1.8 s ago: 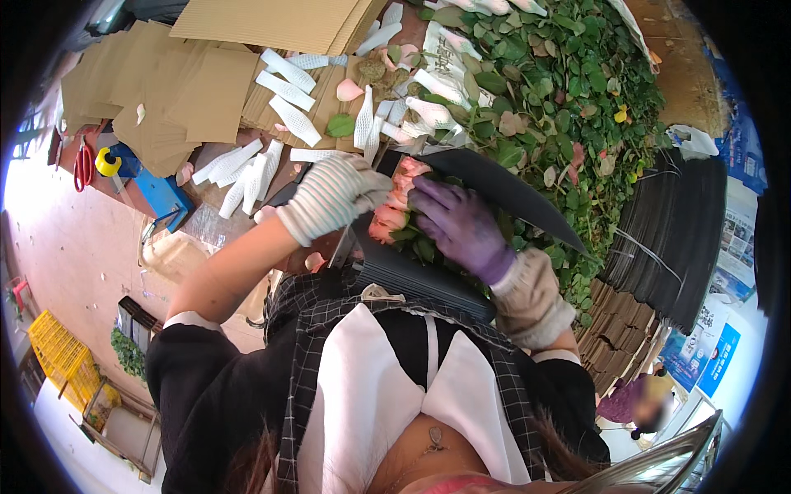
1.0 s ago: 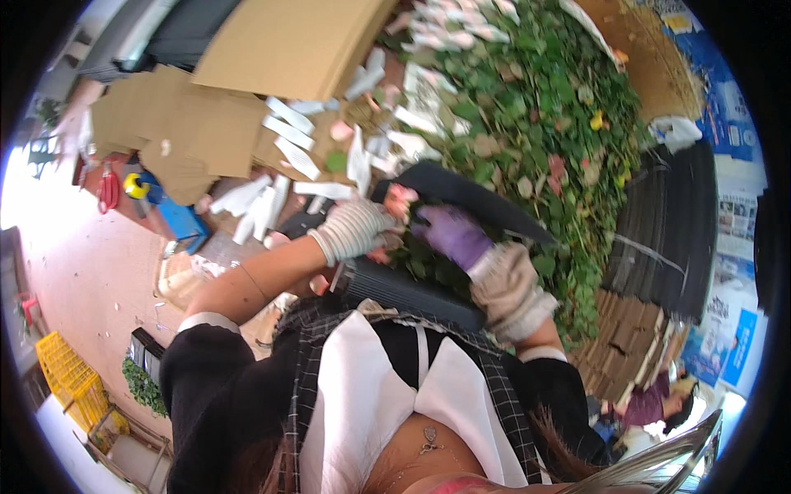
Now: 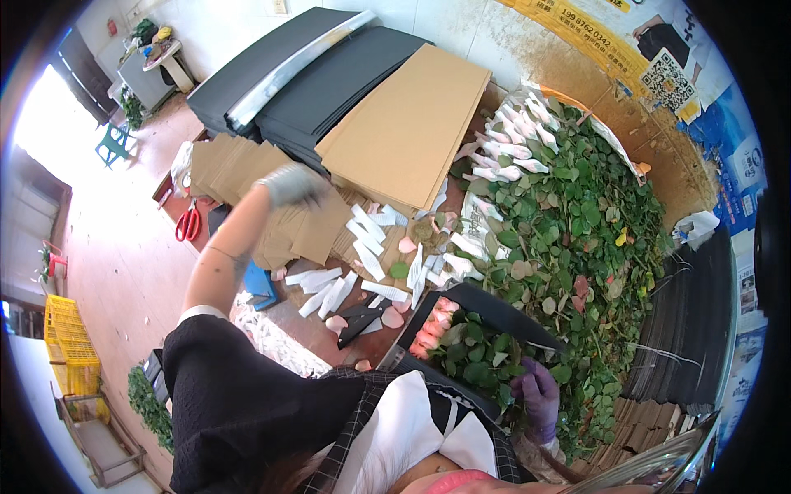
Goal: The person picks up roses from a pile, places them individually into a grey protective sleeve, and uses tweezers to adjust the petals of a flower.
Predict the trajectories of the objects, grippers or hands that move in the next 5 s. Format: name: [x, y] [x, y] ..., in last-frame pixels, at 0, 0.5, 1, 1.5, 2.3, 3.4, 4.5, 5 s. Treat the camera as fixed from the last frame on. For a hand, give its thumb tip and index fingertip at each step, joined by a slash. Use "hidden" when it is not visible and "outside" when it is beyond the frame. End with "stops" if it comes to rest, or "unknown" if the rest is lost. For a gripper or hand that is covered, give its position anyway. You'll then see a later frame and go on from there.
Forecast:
dark grey corrugated sheet: [340, 84] [326, 88] [358, 173] [546, 306] [488, 318] [494, 311] [510, 299] [500, 313]
small brown cardboard piece: [317, 227] [317, 227] [317, 227] [317, 227] [317, 227] [317, 227] [297, 216] [358, 241]
left hand: [332, 184]/[328, 193] [280, 130]/[254, 130] [440, 236]/[445, 259] [410, 316]/[439, 298] [430, 335]/[420, 338] [456, 294]/[435, 242] [340, 246]/[312, 207] [334, 263]/[334, 262]
right hand: [527, 375]/[525, 360] [521, 370]/[520, 350] [482, 214]/[459, 184] [577, 380]/[590, 369] [446, 361]/[443, 334] [434, 358]/[438, 324] [445, 354]/[445, 326] [437, 353]/[457, 319]

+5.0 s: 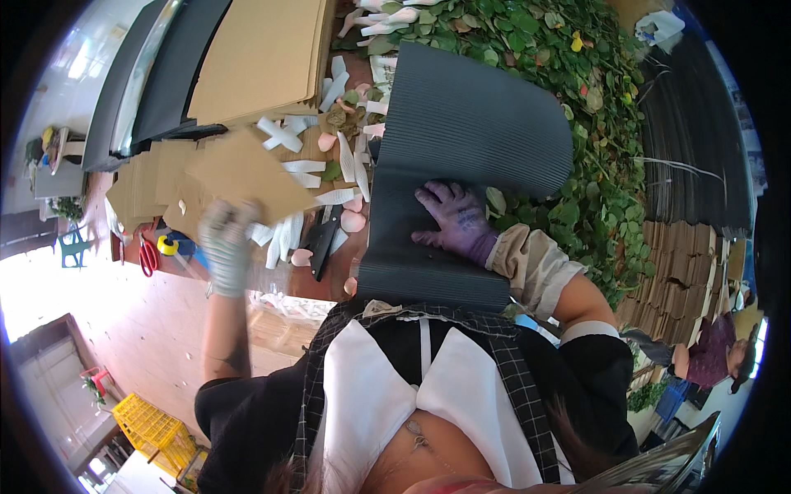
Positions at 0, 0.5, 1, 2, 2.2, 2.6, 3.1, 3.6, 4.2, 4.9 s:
dark grey corrugated sheet: [457, 167] [456, 140] [456, 140] [456, 140] [456, 140] [456, 150] [436, 146] stops
small brown cardboard piece: [253, 175] [408, 214] [407, 218] [421, 229] stops
pink rose with leafy stem: hidden hidden hidden hidden hidden hidden hidden outside [494, 124] [529, 112]
pink rose with leafy stem: hidden hidden hidden hidden hidden hidden hidden hidden [469, 103] [492, 103]
white foam net sleeve: hidden hidden hidden hidden hidden hidden hidden outside [437, 138] [487, 117]
white foam net sleeve: hidden hidden hidden hidden hidden hidden hidden hidden [402, 117] [431, 101]
left hand: [248, 210]/[249, 208] [398, 230]/[383, 232] [381, 224]/[369, 226] [406, 249]/[426, 193] [404, 244]/[436, 193] [408, 230]/[442, 200] [422, 246]/[438, 223] [420, 235]/[439, 214] [395, 226]/[423, 206] [420, 236]/[440, 208]
right hand: [418, 239]/[423, 192] [421, 237]/[420, 201] [412, 252]/[414, 200] [437, 222]/[435, 209] [479, 238]/[476, 217] [465, 117]/[469, 105] outside outside unknown

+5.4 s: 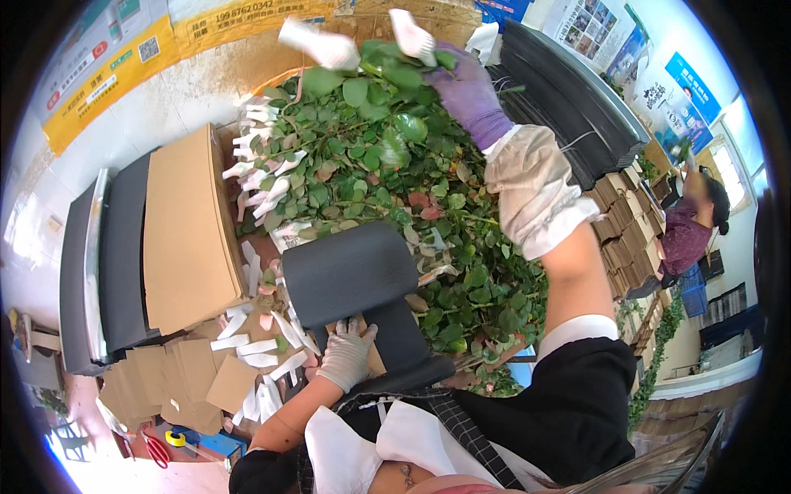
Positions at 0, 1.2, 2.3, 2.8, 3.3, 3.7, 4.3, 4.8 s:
pink rose with leafy stem: [439, 74] [425, 88] [475, 166] [459, 282] [583, 165] [452, 335] [426, 366] [418, 364]
pink rose with leafy stem: [389, 74] [396, 116] [359, 217] stops
white foam net sleeve: [412, 37] [400, 49] [431, 140] [455, 284] [534, 221] [369, 352] [356, 377] [268, 380]
white foam net sleeve: [321, 44] [329, 97] [298, 237] stops
left hand: [370, 373]/[373, 326] [370, 374]/[373, 329] [396, 364]/[391, 323] [468, 303]/[456, 252] [396, 356]/[397, 336] [361, 347]/[357, 346] [347, 389]/[337, 382] [375, 382]/[373, 370]
right hand: [433, 70]/[433, 50] [425, 103]/[426, 78] [451, 167]/[447, 153] [440, 303]/[430, 259] [588, 245]/[574, 191] [433, 353]/[414, 343] [407, 365]/[400, 364] [404, 358]/[399, 355]

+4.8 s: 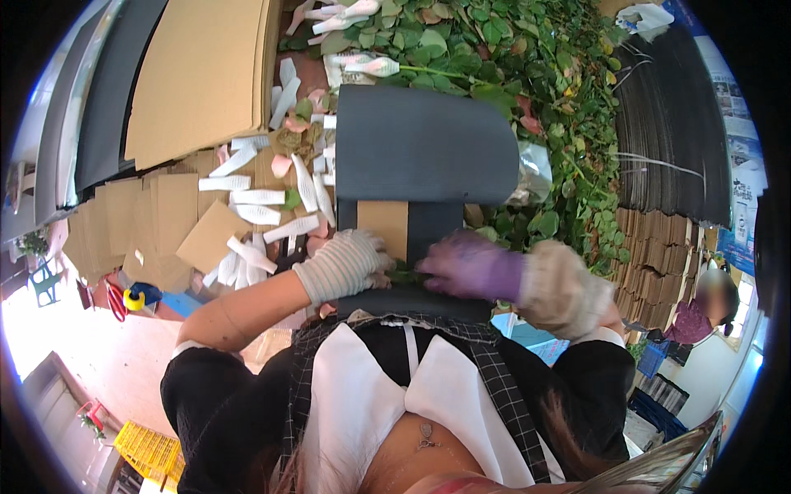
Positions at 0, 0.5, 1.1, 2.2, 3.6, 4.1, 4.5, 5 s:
pink rose with leafy stem: [451, 77] [492, 57] [445, 246] [438, 247] [436, 247] [442, 254] stops
pink rose with leafy stem: hidden hidden hidden hidden hidden outside outside [595, 98]
white foam net sleeve: [371, 68] [410, 29] [384, 247] [253, 234] stops
white foam net sleeve: hidden hidden hidden hidden hidden outside outside [608, 113]
left hand: [385, 284]/[387, 266] [384, 284]/[387, 270] [373, 279]/[385, 261] [368, 270]/[358, 239] [367, 246]/[367, 226] [381, 273]/[387, 253] [373, 263]/[373, 252] [377, 264]/[379, 250]
right hand: [434, 274]/[429, 267] [445, 46]/[442, 39] [422, 254]/[417, 241] [420, 258]/[405, 246] [416, 258]/[401, 244] [443, 66]/[428, 52] outside [571, 90]/[595, 67]

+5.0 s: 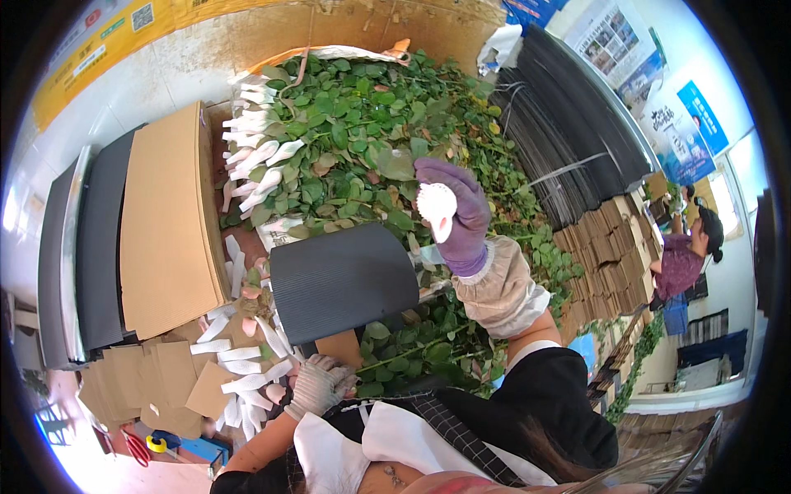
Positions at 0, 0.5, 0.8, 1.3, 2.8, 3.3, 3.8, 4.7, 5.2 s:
pink rose with leafy stem: [433, 198] [623, 131] [398, 346] [385, 341] [400, 342] stops
pink rose with leafy stem: hidden hidden hidden hidden [600, 130] [481, 248] [532, 265] [385, 321] [395, 340]
white foam net sleeve: [436, 210] [713, 197] [340, 363] [286, 356] hidden hidden hidden hidden hidden
white foam net sleeve: hidden hidden hidden hidden [696, 184] [504, 287] [501, 332] [267, 352] hidden
left hand: [351, 383]/[349, 372] [355, 380]/[348, 369] [349, 382]/[347, 375] [281, 368]/[277, 365] [356, 385]/[357, 366] [350, 378]/[354, 362] [351, 379]/[355, 363] [294, 370]/[285, 354] [355, 381]/[347, 356]
right hand: [417, 200]/[424, 172] [658, 156]/[663, 131] [399, 344]/[376, 338] [381, 348]/[361, 342] [617, 151]/[606, 131] [495, 284]/[494, 244] [486, 316]/[484, 285] [374, 332]/[353, 327] [390, 362]/[371, 355]

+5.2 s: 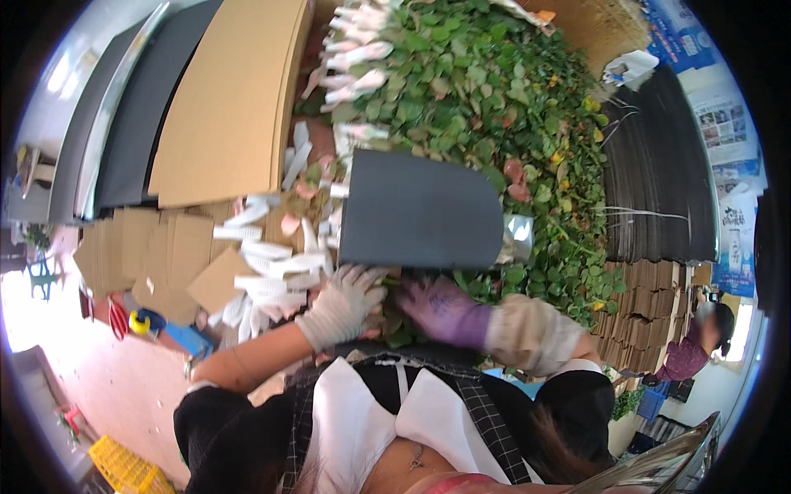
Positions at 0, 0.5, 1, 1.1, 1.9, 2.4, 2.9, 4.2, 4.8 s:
pink rose with leafy stem: [426, 56] [432, 62] [623, 72] [724, 147] [519, 289] [682, 234] [442, 277] [416, 267] [421, 271]
white foam net sleeve: [362, 54] [367, 57] [695, 81] hidden [236, 331] [264, 365] hidden hidden hidden
left hand: [377, 321]/[380, 292] [375, 319]/[379, 301] [377, 315]/[380, 293] [382, 319]/[388, 296] [237, 314]/[243, 318] [251, 311]/[236, 287] [384, 312]/[385, 286] [353, 304]/[356, 288] [358, 321]/[367, 309]
right hand: [422, 315]/[405, 300] [400, 64]/[398, 55] [648, 60]/[659, 50] unknown

